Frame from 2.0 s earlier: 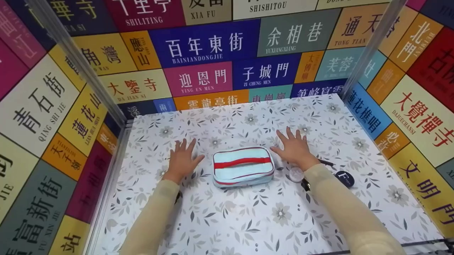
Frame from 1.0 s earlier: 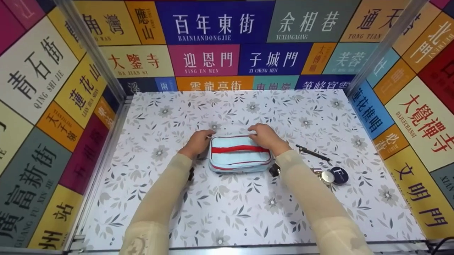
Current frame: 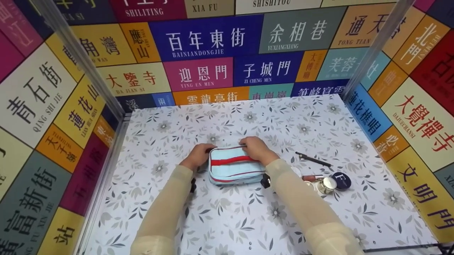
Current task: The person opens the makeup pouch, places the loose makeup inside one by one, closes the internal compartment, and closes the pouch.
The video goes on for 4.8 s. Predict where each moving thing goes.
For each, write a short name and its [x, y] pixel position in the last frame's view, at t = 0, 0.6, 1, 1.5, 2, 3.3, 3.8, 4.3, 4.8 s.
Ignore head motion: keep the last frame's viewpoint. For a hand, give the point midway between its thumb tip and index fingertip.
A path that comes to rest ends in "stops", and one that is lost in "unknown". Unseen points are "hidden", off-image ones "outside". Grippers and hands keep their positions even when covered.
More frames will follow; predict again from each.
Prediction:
left hand: [221, 148] [219, 150] [219, 151] [218, 150] [218, 149] [214, 153] [213, 154] stops

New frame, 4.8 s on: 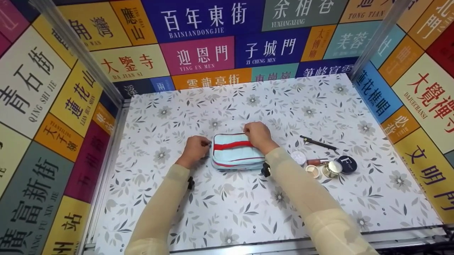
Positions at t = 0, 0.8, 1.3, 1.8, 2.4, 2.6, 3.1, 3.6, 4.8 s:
left hand: [215, 141] [214, 144] [213, 146] [213, 146] [214, 146] [215, 146] [215, 147] [215, 147] [215, 151]
right hand: [249, 129] [250, 129] [251, 129] [249, 129] [243, 134] stops

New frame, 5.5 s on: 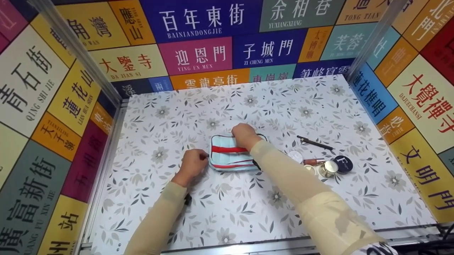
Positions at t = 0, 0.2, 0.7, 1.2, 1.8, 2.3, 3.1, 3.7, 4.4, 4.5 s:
left hand: [213, 155] [213, 155] [212, 155] [212, 157] [212, 159] [213, 162] [215, 166] stops

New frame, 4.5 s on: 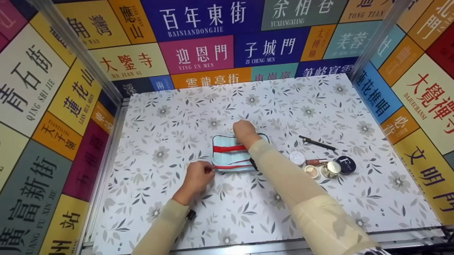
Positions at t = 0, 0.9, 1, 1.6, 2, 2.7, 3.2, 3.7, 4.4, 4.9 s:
left hand: [217, 167] [219, 168] [218, 168] [220, 169] [221, 169] [221, 169] [223, 169] [224, 168] [227, 169] [229, 169]

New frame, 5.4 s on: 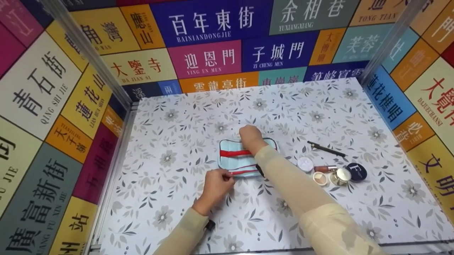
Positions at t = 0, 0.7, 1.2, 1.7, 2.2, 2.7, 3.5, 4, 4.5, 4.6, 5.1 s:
left hand: [236, 175] [239, 173] [241, 173] [241, 173] [245, 174] [248, 173] [250, 173] [253, 174] [254, 173] [256, 173] [260, 172]

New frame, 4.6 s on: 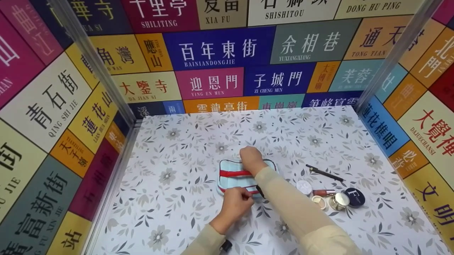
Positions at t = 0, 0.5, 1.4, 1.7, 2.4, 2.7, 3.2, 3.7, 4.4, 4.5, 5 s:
left hand: [255, 195] [259, 194] [241, 177] [239, 156] [244, 157] stops
right hand: [249, 156] [250, 156] [252, 157] [252, 159] [252, 160] [252, 160] [251, 159] [251, 163] [258, 179] [258, 181] [260, 192]

